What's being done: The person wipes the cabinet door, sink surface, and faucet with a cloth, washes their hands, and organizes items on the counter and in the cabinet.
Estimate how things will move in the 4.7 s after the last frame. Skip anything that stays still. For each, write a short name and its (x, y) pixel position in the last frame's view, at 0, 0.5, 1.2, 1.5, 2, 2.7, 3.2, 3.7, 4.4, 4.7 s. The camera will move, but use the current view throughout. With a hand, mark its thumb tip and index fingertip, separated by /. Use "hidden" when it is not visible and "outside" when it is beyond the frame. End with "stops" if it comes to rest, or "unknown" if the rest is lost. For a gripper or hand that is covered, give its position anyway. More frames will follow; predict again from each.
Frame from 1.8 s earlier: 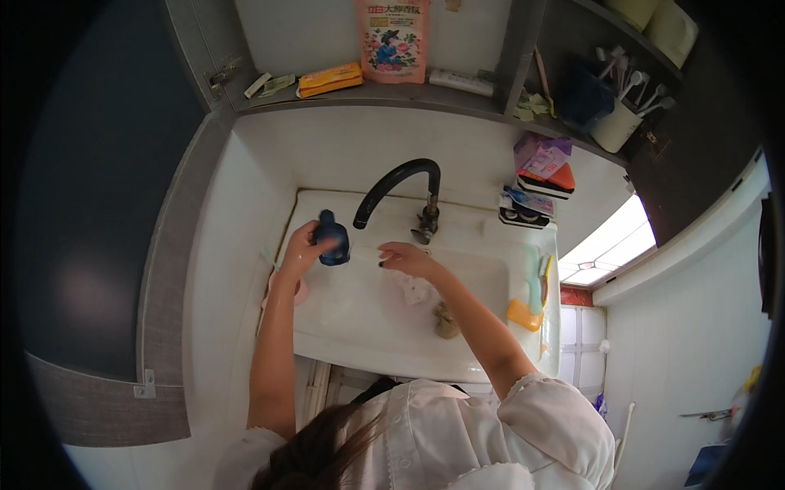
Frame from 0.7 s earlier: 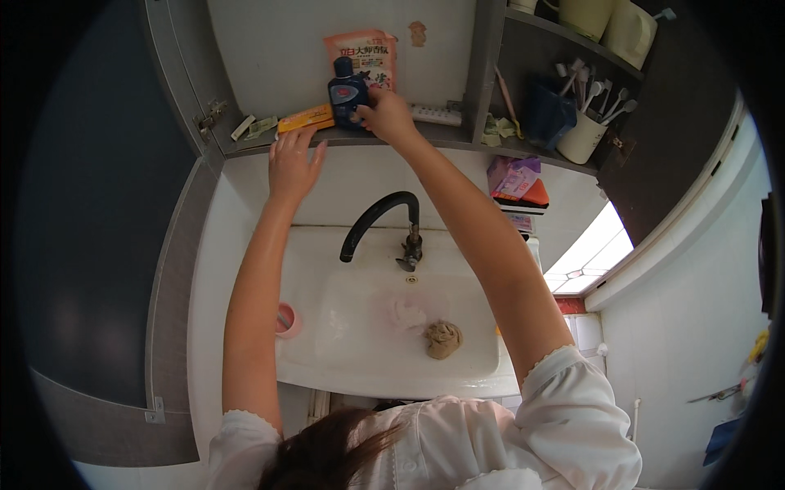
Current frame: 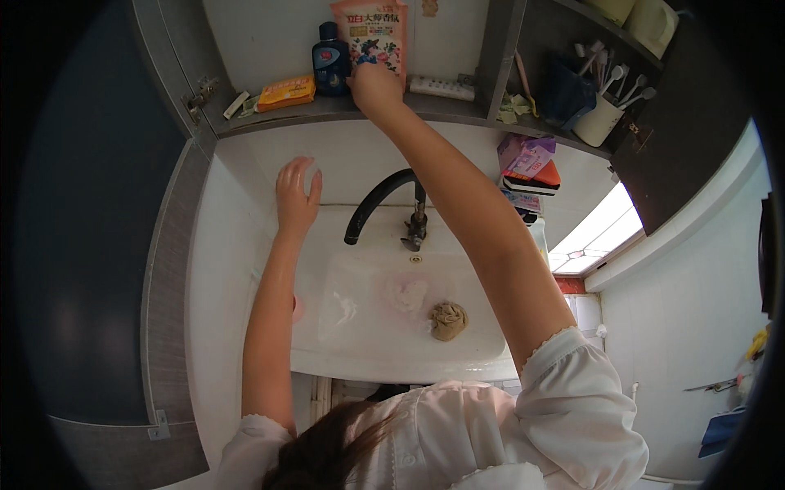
light teal comb: (530, 269) (530, 269) (530, 269) (530, 269) (530, 269) (524, 266) (488, 240) (378, 107) (376, 101) (376, 101)
black curved faucet spout: (383, 189) (383, 189) (383, 189) (383, 189) (386, 180) (413, 190) stops
left hand: (316, 174)/(311, 161) (365, 268)/(362, 256) (409, 334)/(408, 324) (419, 331)/(417, 320) (351, 254)/(326, 236) (401, 283)/(388, 258) (386, 281)/(381, 261) (347, 125)/(347, 102) (350, 162)/(341, 133) (373, 279)/(365, 258)
right hand: (351, 85)/(359, 85) (392, 173)/(386, 157) (440, 323)/(444, 311) (454, 322)/(460, 309) (500, 275)/(512, 262) (522, 287)/(529, 284) (511, 264)/(510, 258) (415, 103)/(412, 98) (444, 173)/(443, 152) (444, 297)/(448, 279)

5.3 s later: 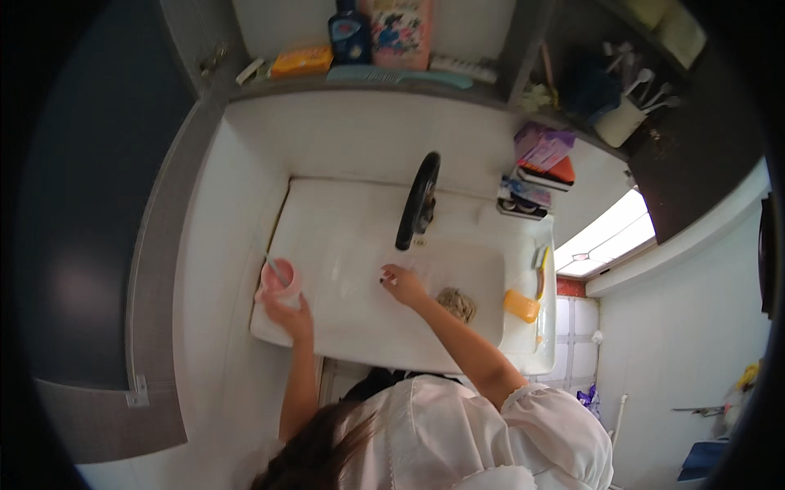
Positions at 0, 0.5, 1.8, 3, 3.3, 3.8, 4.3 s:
pink mug with toothbrush: (281, 279) (274, 278) (347, 287) (292, 289) stops
left hand: (301, 295)/(269, 290) (289, 288)/(266, 269) (363, 307)/(334, 281) (306, 303)/(270, 293) (375, 306)/(375, 300) (381, 275)/(398, 274) (383, 254)/(400, 250)
right hand: (384, 282)/(385, 268) (393, 279)/(396, 269) (398, 236)/(401, 228) (413, 254)/(423, 227) (409, 231)/(409, 232) (398, 242)/(403, 224) (385, 263)/(388, 243)

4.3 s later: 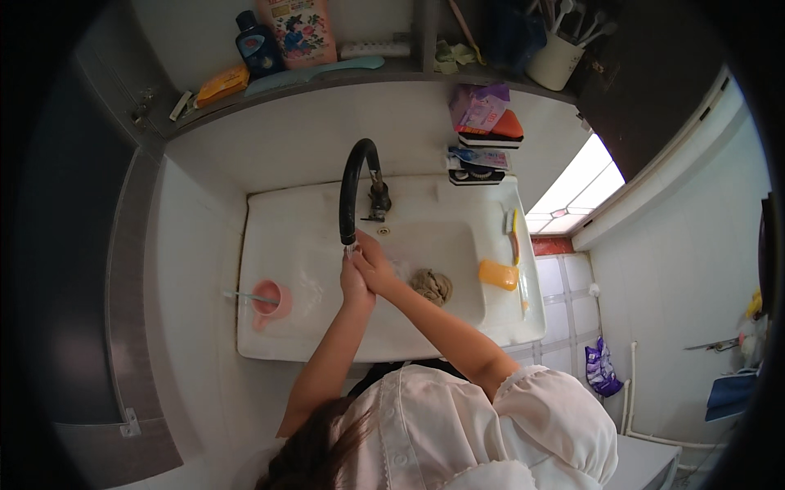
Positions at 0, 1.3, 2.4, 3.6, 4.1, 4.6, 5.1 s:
pink mug with toothbrush: (271, 300) (271, 278) (179, 104) stops
black curved faucet spout: (357, 159) (357, 159) (357, 159) (357, 159) (345, 169) (320, 147) (320, 145)
left hand: (341, 251)/(357, 244) (281, 294)/(255, 276) (178, 99)/(164, 112) (167, 120)/(136, 134) (353, 287)/(365, 290) (298, 287)/(295, 283) unknown
right hand: (345, 260)/(344, 239) (349, 296)/(352, 284) (353, 288)/(353, 275) (382, 277)/(385, 256) (320, 221)/(315, 192) (282, 183)/(280, 161) (494, 245)/(512, 230)

